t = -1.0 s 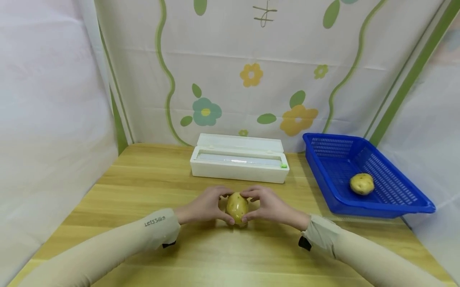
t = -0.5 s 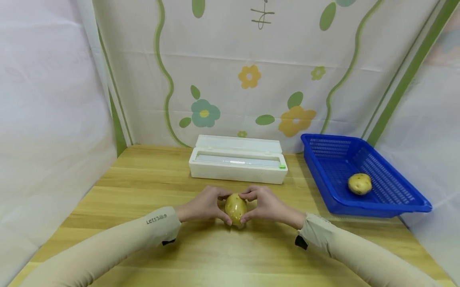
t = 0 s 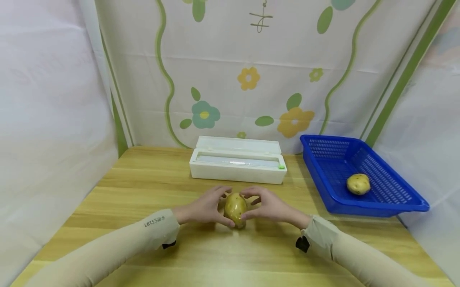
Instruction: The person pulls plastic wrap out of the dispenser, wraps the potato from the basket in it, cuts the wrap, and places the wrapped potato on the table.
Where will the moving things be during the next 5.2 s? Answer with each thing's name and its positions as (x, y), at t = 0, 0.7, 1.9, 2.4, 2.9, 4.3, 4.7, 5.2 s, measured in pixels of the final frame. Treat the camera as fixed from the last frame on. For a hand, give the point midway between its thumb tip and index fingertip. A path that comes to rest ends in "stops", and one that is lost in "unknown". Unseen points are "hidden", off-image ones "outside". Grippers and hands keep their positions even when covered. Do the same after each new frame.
plastic-wrapped yellow potato: (235, 209) (234, 207) (152, 184) stops
left hand: (234, 208) (236, 206) (150, 185) (169, 171) (204, 159) stops
right hand: (240, 205) (250, 197) (260, 190) (272, 177) (279, 165) (274, 165) stops

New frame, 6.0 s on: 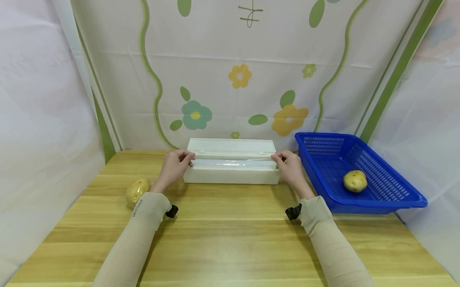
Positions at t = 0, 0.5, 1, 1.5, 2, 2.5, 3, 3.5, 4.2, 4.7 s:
clear plastic wrap sheet: (233, 162) (234, 161) (235, 161) (234, 160) (234, 160) (235, 159) (235, 155) (235, 149) (235, 142) hidden
left hand: (193, 158) (191, 154) (193, 155) (192, 154) (193, 153) (192, 152) (193, 143) (191, 135) (188, 122) unknown
right hand: (274, 158) (277, 153) (278, 153) (276, 155) (277, 155) (277, 154) (279, 145) (282, 134) (287, 121) unknown

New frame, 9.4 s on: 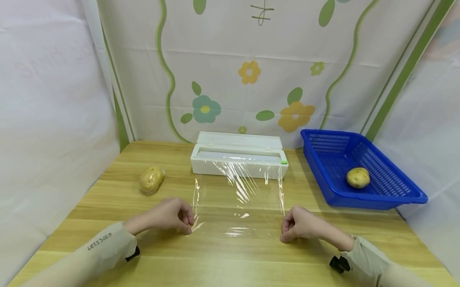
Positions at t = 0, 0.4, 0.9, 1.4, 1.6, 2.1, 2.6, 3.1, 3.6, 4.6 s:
yellow potato: (358, 178) (358, 178) (358, 178) (358, 178) (358, 178) (358, 178) (358, 178) (357, 176) (339, 177) (339, 183)
left hand: (188, 231) (189, 231) (193, 177) (194, 159) stops
right hand: (286, 241) (285, 240) (301, 204) (354, 171) (364, 169) (366, 168) (363, 171) (360, 172) (348, 169) (342, 184)

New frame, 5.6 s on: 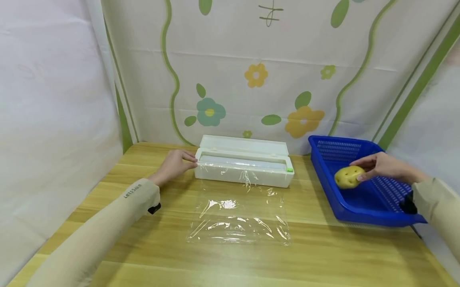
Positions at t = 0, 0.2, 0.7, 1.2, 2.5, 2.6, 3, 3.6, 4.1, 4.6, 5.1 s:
yellow potato: (349, 177) (357, 163) (353, 146) (335, 146) (241, 204) (239, 207) (236, 211) stops
left hand: (196, 164) (196, 164) (195, 164) (196, 164) (219, 197) (222, 200) (227, 204) (230, 207) (219, 212) (214, 233) (215, 225)
right hand: (358, 172) (366, 160) (365, 145) (347, 146) (246, 203) (245, 205) (242, 209) (244, 211) (254, 220) (252, 236) (250, 231)

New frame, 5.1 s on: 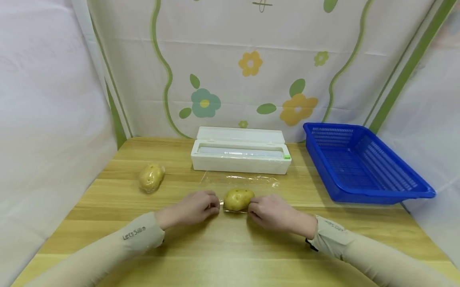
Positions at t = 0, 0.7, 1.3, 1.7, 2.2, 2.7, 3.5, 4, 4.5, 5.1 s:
yellow potato: (239, 199) (239, 199) (239, 200) (238, 196) (237, 195) (236, 190) (236, 186) (237, 183) (237, 179) (235, 177)
clear plastic wrap sheet: (239, 192) (240, 190) (240, 186) (239, 183) (239, 182) (238, 180) (239, 176) (239, 175) stops
left hand: (217, 214) (237, 206) (239, 202) (238, 196) (233, 194) (232, 175) (232, 189) (232, 185) (234, 181) (233, 178)
right hand: (252, 217) (252, 210) (254, 204) (249, 206) (244, 200) (243, 193) (241, 186) (244, 183) (241, 185) (238, 181)

